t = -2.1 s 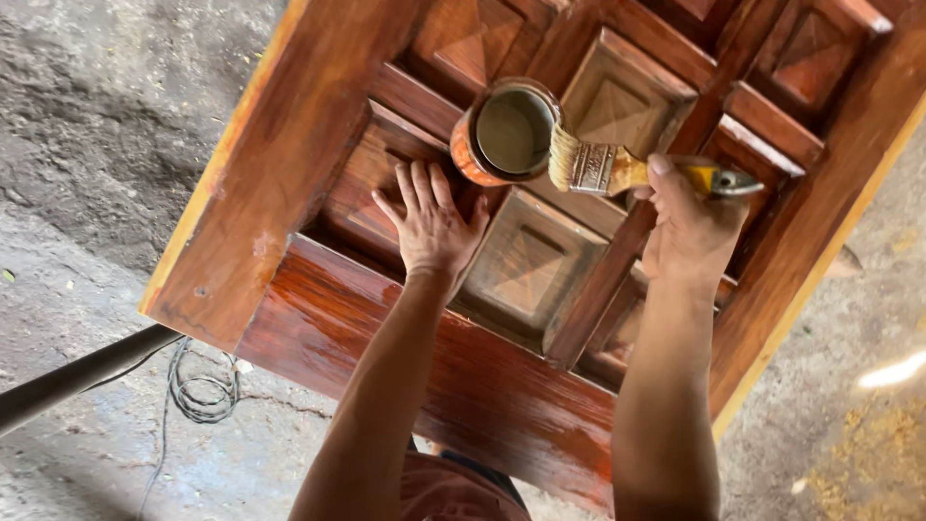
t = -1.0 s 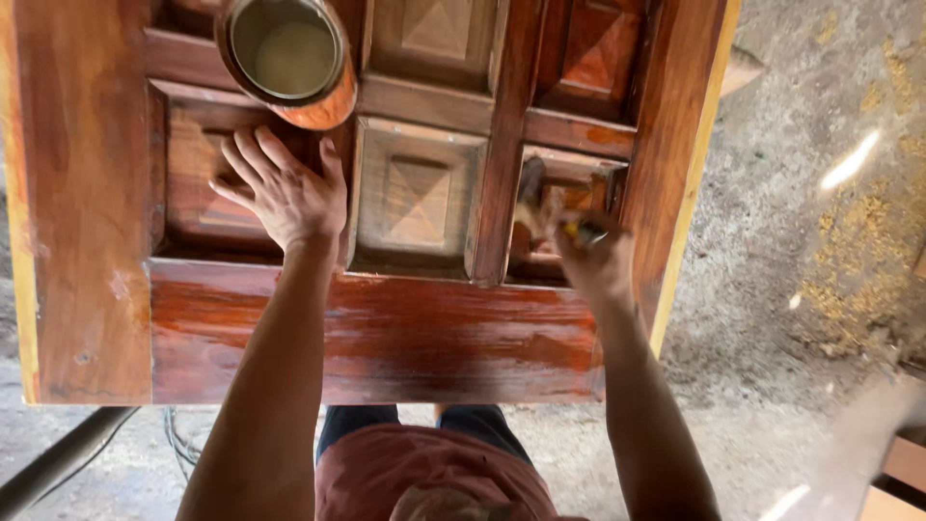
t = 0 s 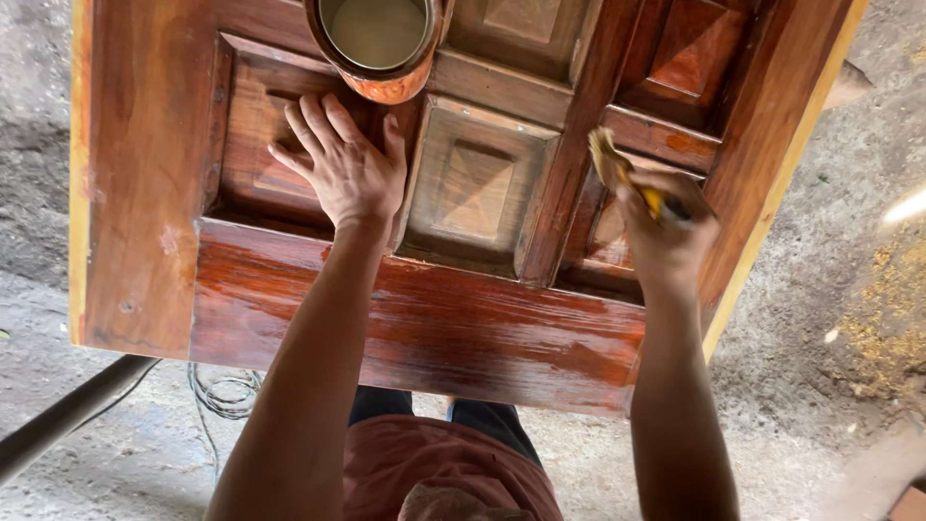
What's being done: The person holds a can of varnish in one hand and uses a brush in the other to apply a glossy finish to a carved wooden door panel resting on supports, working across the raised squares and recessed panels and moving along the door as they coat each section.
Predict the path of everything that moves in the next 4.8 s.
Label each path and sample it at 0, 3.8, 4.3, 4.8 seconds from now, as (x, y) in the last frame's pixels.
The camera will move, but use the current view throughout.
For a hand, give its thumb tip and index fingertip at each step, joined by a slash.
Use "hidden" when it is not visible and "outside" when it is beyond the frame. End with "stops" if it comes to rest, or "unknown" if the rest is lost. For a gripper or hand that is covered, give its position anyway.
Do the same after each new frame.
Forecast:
yellow-handled paintbrush: (637, 185) (618, 201) (667, 178) (657, 288)
right hand: (628, 190)/(634, 190) (605, 206)/(609, 204) (651, 183)/(663, 179) (645, 281)/(649, 275)

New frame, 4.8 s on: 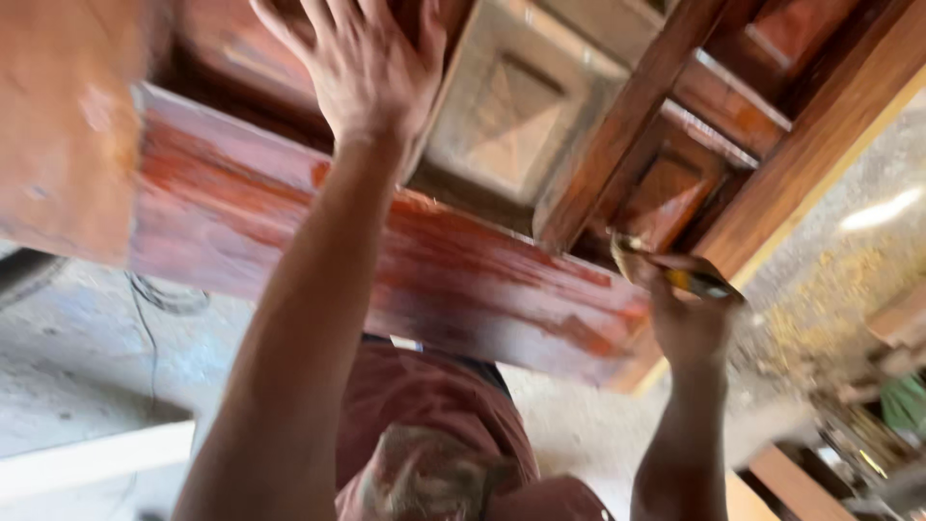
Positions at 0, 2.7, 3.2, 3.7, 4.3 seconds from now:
yellow-handled paintbrush: (668, 271) (557, 208) (542, 188) (555, 203) (596, 203)
right hand: (658, 261)/(663, 255) (549, 197)/(550, 217) (525, 186)/(538, 187) (532, 202)/(537, 203) (576, 183)/(580, 183)

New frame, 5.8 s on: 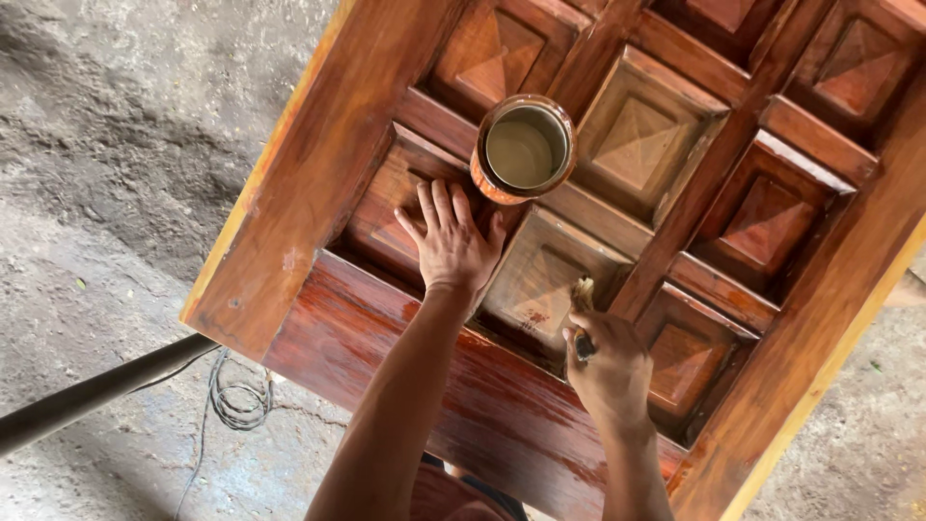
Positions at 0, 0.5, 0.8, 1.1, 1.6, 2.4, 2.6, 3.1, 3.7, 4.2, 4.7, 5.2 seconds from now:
yellow-handled paintbrush: (583, 318) (579, 315) (580, 317) (579, 321) (581, 321) (581, 314) (661, 301) (592, 253) (609, 264) stops
right hand: (568, 330)/(573, 320) (568, 326)/(572, 316) (566, 322)/(572, 314) (563, 329)/(570, 319) (564, 325)/(570, 319) (575, 320)/(583, 310) (654, 293)/(654, 295) (583, 249)/(585, 251) (597, 260)/(600, 255) stops

